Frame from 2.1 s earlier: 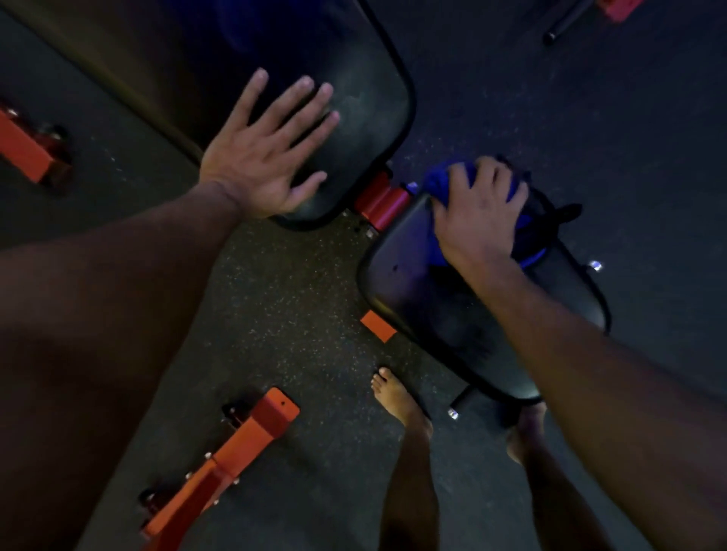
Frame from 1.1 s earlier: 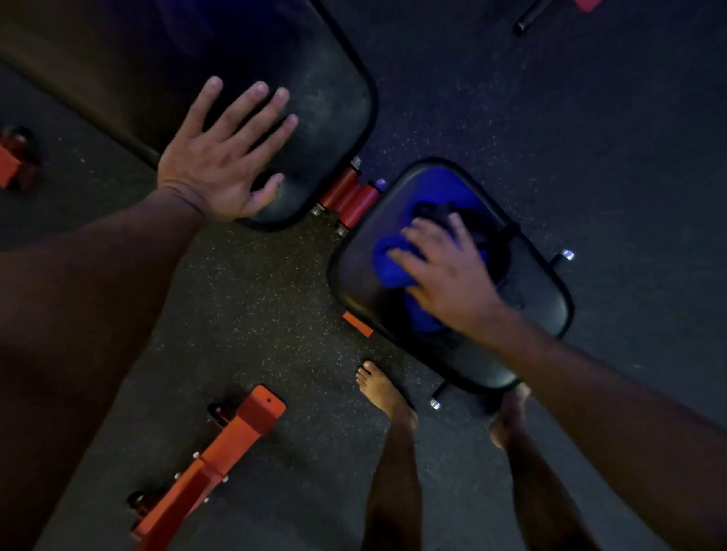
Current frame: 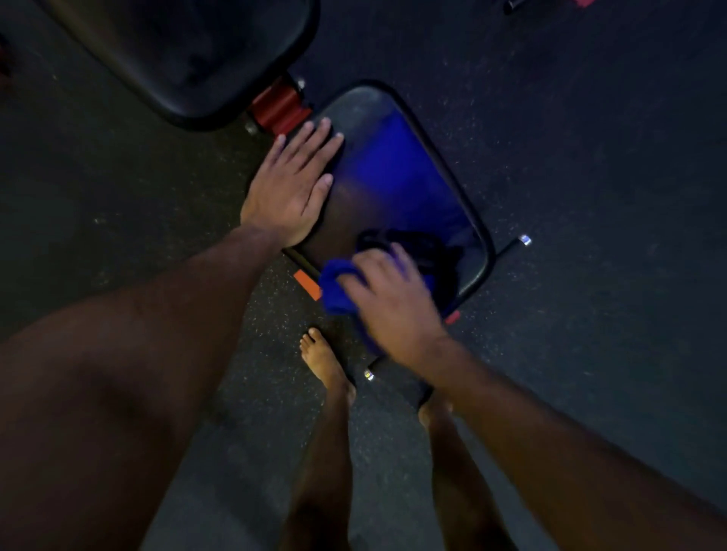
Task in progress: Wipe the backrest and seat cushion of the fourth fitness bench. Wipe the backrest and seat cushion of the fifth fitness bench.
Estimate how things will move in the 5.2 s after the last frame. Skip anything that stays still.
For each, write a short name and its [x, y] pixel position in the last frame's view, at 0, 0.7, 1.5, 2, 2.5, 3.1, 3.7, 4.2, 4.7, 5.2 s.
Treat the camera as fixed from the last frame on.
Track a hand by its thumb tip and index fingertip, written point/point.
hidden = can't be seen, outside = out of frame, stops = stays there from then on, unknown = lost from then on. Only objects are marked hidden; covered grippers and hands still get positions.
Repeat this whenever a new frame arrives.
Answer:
blue cleaning cloth: [381, 284] [454, 272] [542, 469] hidden hidden hidden hidden hidden hidden hidden
left hand: [325, 175]/[331, 136] [326, 177]/[332, 136] [386, 456]/[404, 340] unknown
right hand: [371, 301]/[356, 276] [436, 273]/[432, 239] [500, 411]/[500, 319] unknown

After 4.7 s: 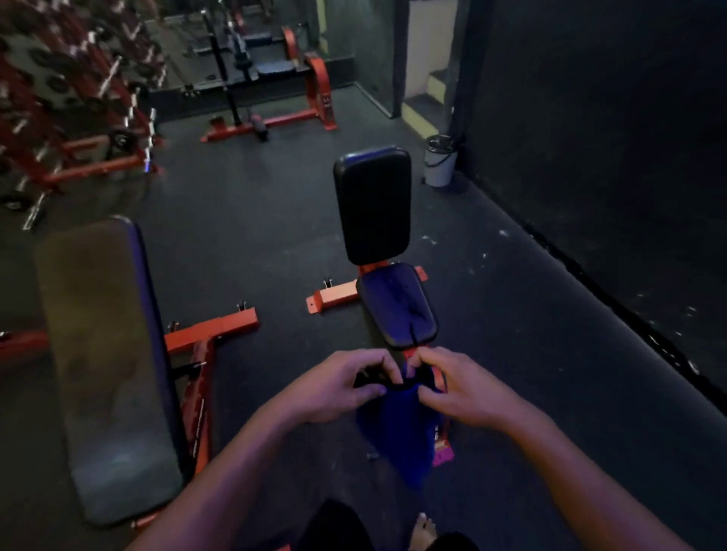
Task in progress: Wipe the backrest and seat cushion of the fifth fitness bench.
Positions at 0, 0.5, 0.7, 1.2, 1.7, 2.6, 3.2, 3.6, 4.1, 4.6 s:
blue cleaning cloth: [399, 420] [339, 292] [324, 234] [328, 202] [379, 161] [402, 166] [430, 186] [424, 220] [411, 226] [411, 209]
left hand: [384, 383]/[397, 375] [316, 288]/[319, 272] [298, 230]/[295, 225] [309, 197]/[311, 192] [357, 167]/[361, 160] [388, 148]/[401, 126] [398, 146]/[407, 142] [397, 157]/[410, 150] stops
right hand: [415, 387]/[405, 374] [333, 268]/[343, 274] [325, 202]/[333, 216] [345, 174]/[352, 176] [396, 132]/[405, 140] [411, 154]/[416, 158] [436, 180]/[440, 180] [425, 215]/[428, 215] [407, 215]/[404, 223] [409, 198]/[405, 208]

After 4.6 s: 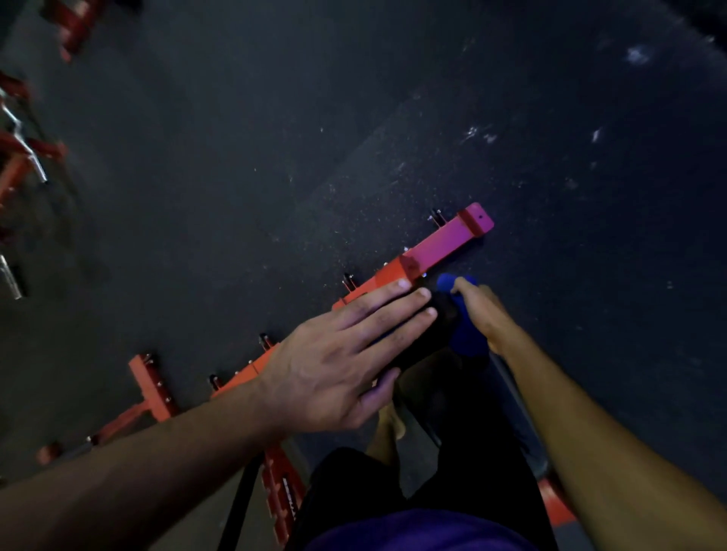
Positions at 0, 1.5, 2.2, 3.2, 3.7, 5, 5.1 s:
blue cleaning cloth: [463, 316] [459, 314] [463, 305] [450, 312] [440, 320] [385, 427] [363, 484]
left hand: [392, 356]/[419, 302] [396, 346]/[414, 295] [395, 349]/[412, 299] [348, 390]/[349, 332] [347, 386]/[347, 333] [296, 371]/[306, 331] [293, 367]/[307, 330]
right hand: [449, 287]/[447, 302] [450, 287]/[447, 295] [451, 287]/[456, 288] [432, 280]/[434, 283] [412, 287]/[419, 274] [364, 384]/[378, 374] [343, 431]/[355, 422]

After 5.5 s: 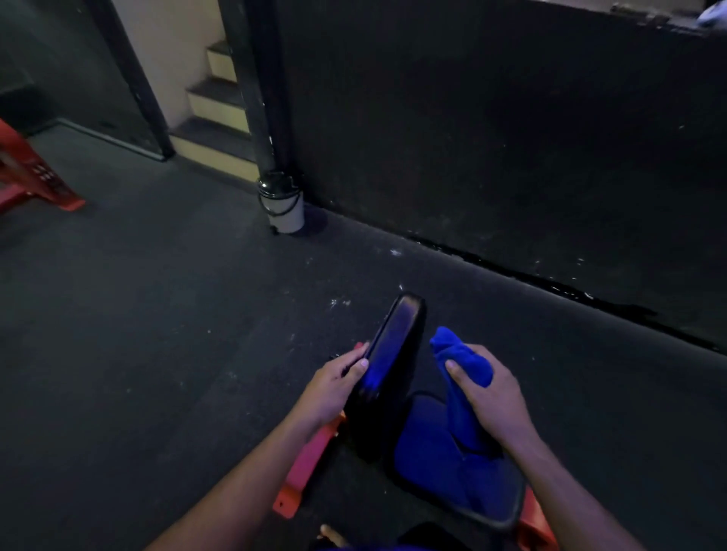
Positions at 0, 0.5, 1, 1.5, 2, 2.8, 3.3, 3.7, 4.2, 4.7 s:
blue cleaning cloth: [463, 381] [434, 425] [394, 395] [388, 333] [395, 317] [382, 346] [405, 293] [385, 351] [339, 393] [360, 442]
left hand: [366, 360]/[370, 344] [353, 396]/[357, 368] [333, 394]/[351, 369] [359, 347]/[365, 319] [371, 354]/[382, 330] [371, 357]/[386, 335] [344, 350]/[373, 336] [350, 316]/[377, 304] [398, 388]/[433, 394] [376, 388]/[404, 412]
right hand: [449, 365]/[450, 357] [425, 411]/[432, 397] [383, 387]/[400, 374] [368, 341]/[392, 313] [375, 329]/[399, 306] [356, 361]/[385, 328] [386, 302]/[409, 285] [361, 356]/[394, 342] [373, 399]/[382, 415] [387, 441]/[385, 444]

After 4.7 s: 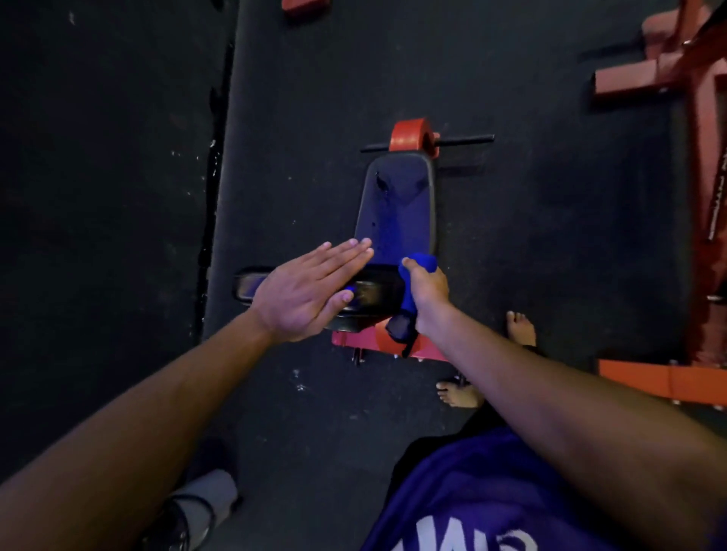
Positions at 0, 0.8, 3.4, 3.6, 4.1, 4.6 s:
blue cleaning cloth: [412, 290] [401, 309] [461, 210] [476, 225] [414, 238] [375, 265]
left hand: [348, 287]/[362, 248] [351, 283]/[362, 248] [390, 290]/[396, 277] [388, 267]/[387, 254] [328, 236]/[327, 244] [323, 241]/[327, 246]
right hand: [400, 262]/[403, 264] [402, 274]/[408, 275] [444, 195]/[459, 186] [462, 207]/[468, 205] [403, 229]/[408, 226] [362, 262]/[365, 263]

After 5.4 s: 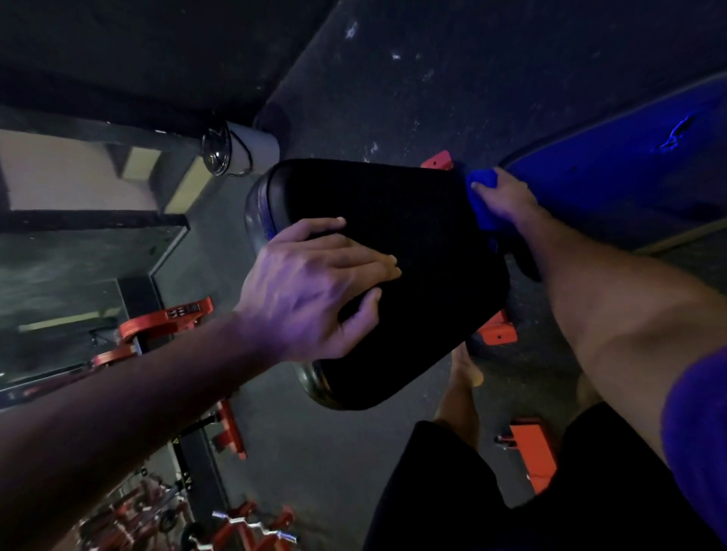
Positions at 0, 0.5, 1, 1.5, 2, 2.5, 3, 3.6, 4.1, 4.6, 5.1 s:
blue cleaning cloth: [485, 201] [485, 203] [529, 268] [494, 266] [304, 223] [339, 240] [380, 298] [474, 327] [394, 220] [410, 233] [384, 212]
left hand: [375, 281]/[392, 268] [376, 286]/[395, 272] [326, 245]/[335, 197] [295, 222]/[275, 162] [249, 212]/[251, 174] [248, 210]/[248, 176] [245, 213]/[249, 178] [258, 213]/[256, 171] [290, 217]/[266, 162] stops
right hand: [474, 190]/[483, 187] [478, 187]/[487, 184] [525, 242]/[535, 242] [488, 255]/[499, 244] [280, 210]/[291, 159] [313, 228]/[332, 186] [349, 281]/[364, 237] [459, 296]/[466, 273] [367, 206]/[376, 180] [389, 219]/[407, 198] [365, 218]/[379, 192]

